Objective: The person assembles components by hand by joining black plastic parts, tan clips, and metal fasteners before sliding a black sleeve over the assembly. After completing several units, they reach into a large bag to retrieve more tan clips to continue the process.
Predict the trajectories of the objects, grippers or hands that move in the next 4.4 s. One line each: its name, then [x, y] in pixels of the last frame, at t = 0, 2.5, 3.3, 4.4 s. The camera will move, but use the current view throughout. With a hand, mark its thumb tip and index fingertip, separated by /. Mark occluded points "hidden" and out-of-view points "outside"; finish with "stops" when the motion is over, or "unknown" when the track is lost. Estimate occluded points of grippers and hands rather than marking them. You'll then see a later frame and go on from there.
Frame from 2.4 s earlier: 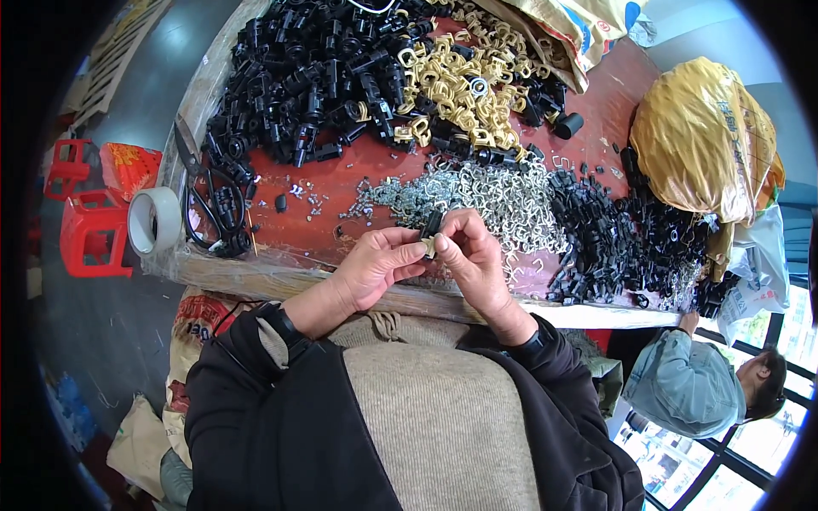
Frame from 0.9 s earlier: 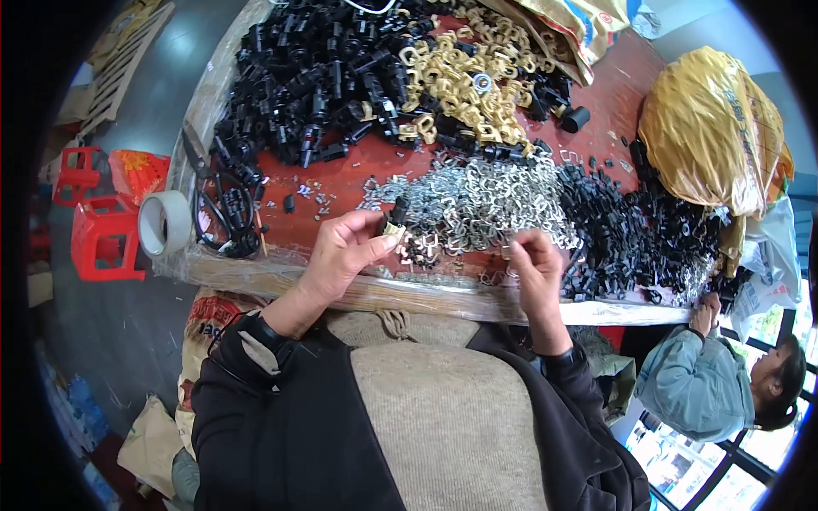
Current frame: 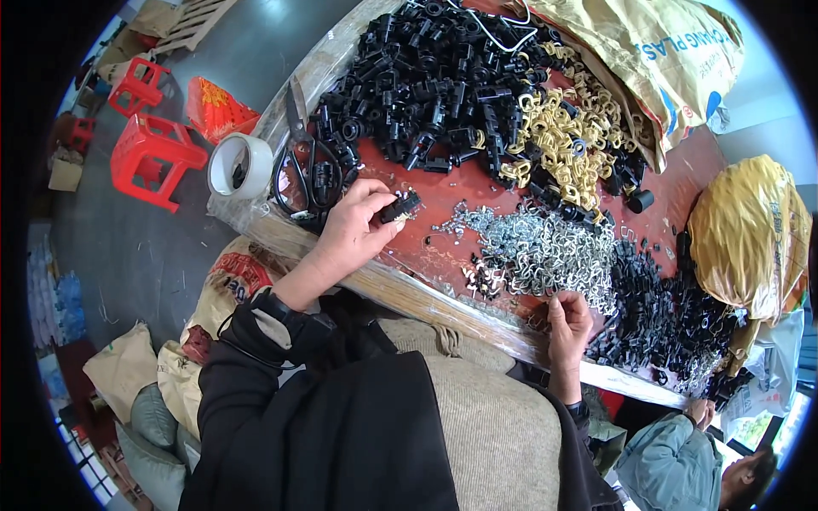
black plastic part with tan clip: [400, 207] hidden [387, 186] [234, 159]
left hand: [398, 223]/[395, 199] [268, 158]/[267, 156] [387, 198]/[371, 191] [243, 166]/[235, 156]

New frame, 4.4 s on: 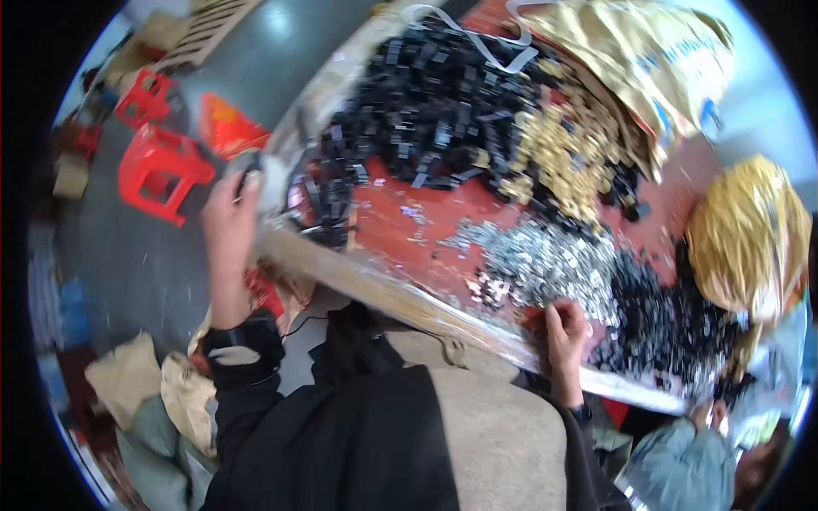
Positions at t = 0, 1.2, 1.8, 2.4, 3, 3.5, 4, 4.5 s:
black plastic part with tan clip: [247, 174] [469, 262] [506, 275] [512, 274] [511, 284] [527, 303] [532, 303] [538, 295]
small black plastic cap: hidden hidden [588, 312] [539, 301] [544, 308] [534, 317] [532, 312] hidden
left hand: [256, 180]/[248, 171] [462, 265]/[469, 257] [499, 278]/[504, 270] [504, 275]/[506, 273] [504, 287]/[507, 282] [520, 310]/[523, 299] [520, 316]/[525, 303] [531, 303]/[535, 300]
right hand: [552, 307]/[553, 311] [600, 330]/[607, 328] [596, 310]/[591, 305] [544, 314]/[552, 304] [544, 313]/[543, 306] [535, 322]/[542, 304] [529, 320]/[539, 305] [531, 312]/[539, 289]

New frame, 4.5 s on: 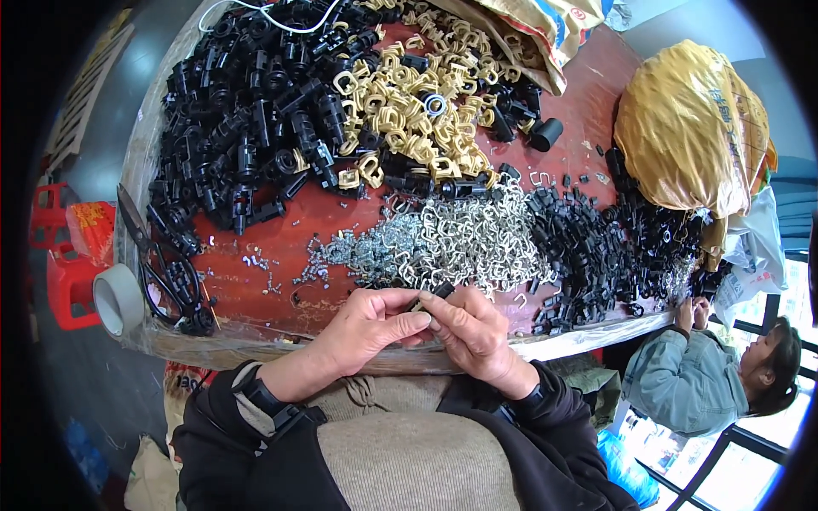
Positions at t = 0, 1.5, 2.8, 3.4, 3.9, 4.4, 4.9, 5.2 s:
black plastic part with tan clip: [432, 299] [407, 339] hidden hidden hidden hidden hidden hidden
black cylindrical sleeve: hidden [469, 341] [445, 371] [429, 360] [415, 339] hidden hidden hidden
left hand: [424, 314]/[433, 301] [401, 343]/[412, 324] [427, 350]/[431, 321] [419, 281]/[419, 227] [426, 292]/[433, 226] [386, 315]/[388, 279] [365, 320]/[370, 295] [331, 325]/[335, 306]
right hand: [431, 322]/[428, 296] [457, 362]/[454, 321] [437, 417]/[405, 346] [422, 398]/[408, 319] [409, 368]/[410, 319] [609, 355]/[614, 346] [609, 375]/[619, 371] [553, 329]/[559, 320]

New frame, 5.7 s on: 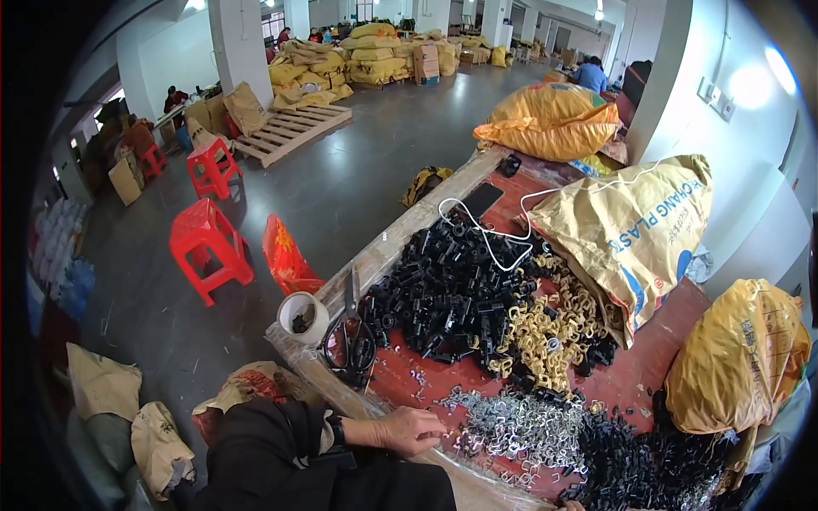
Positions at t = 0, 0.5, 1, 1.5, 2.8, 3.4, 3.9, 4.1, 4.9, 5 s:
left hand: [433, 440]/[441, 431] [426, 436]/[434, 429] [424, 429]/[433, 425] [430, 434]/[437, 428] [432, 436]/[439, 431] [444, 432]/[444, 426] [447, 432]/[442, 428] [449, 429]/[448, 424] [424, 419]/[418, 407] [426, 416]/[421, 404]
right hand: [565, 507]/[569, 501] outside/[559, 507] outside/[560, 506] outside/[558, 509] [567, 510]/[567, 507] [571, 504]/[575, 499] [572, 500]/[583, 492] [573, 498]/[585, 490] [454, 365]/[459, 354] [445, 362]/[450, 352]

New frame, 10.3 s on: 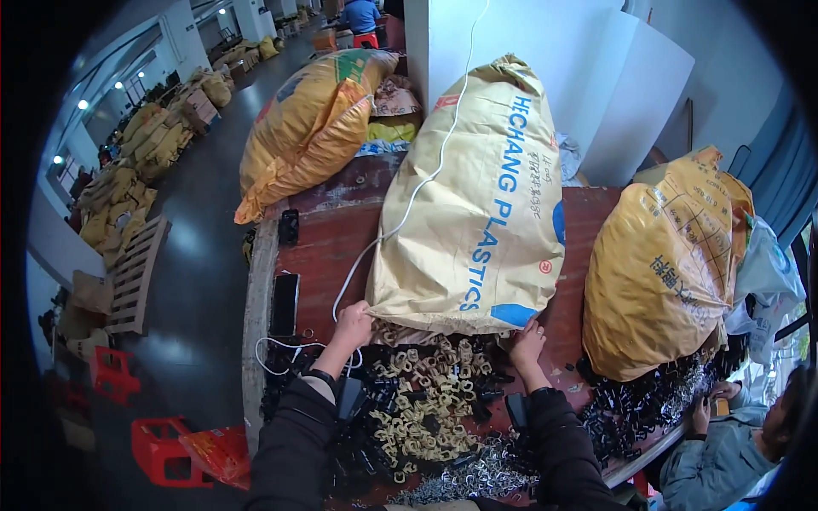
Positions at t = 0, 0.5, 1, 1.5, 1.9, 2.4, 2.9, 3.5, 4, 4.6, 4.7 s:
large tan Hechang Plastics bag: [476, 204] [479, 215] [474, 227] [473, 244] [468, 230] [463, 247] [456, 229] [459, 220] [461, 232] [465, 230] [466, 221]
left hand: [364, 316]/[368, 314] [373, 351]/[377, 350] [369, 357]/[376, 353] [362, 355]/[372, 350] [362, 365]/[367, 365] [357, 384]/[366, 382] [369, 384]/[377, 386] [401, 362]/[401, 361] [408, 371]/[407, 365] [396, 388]/[393, 379] [392, 392]/[390, 384]
right hand: [509, 334]/[529, 315] [507, 331]/[526, 310] [505, 319]/[519, 301] [552, 289]/[555, 287] [544, 252]/[555, 242] [526, 251]/[554, 235] [491, 247]/[531, 225] [495, 245]/[531, 223] [510, 249]/[537, 227] [510, 258]/[538, 235] [510, 263]/[536, 242]

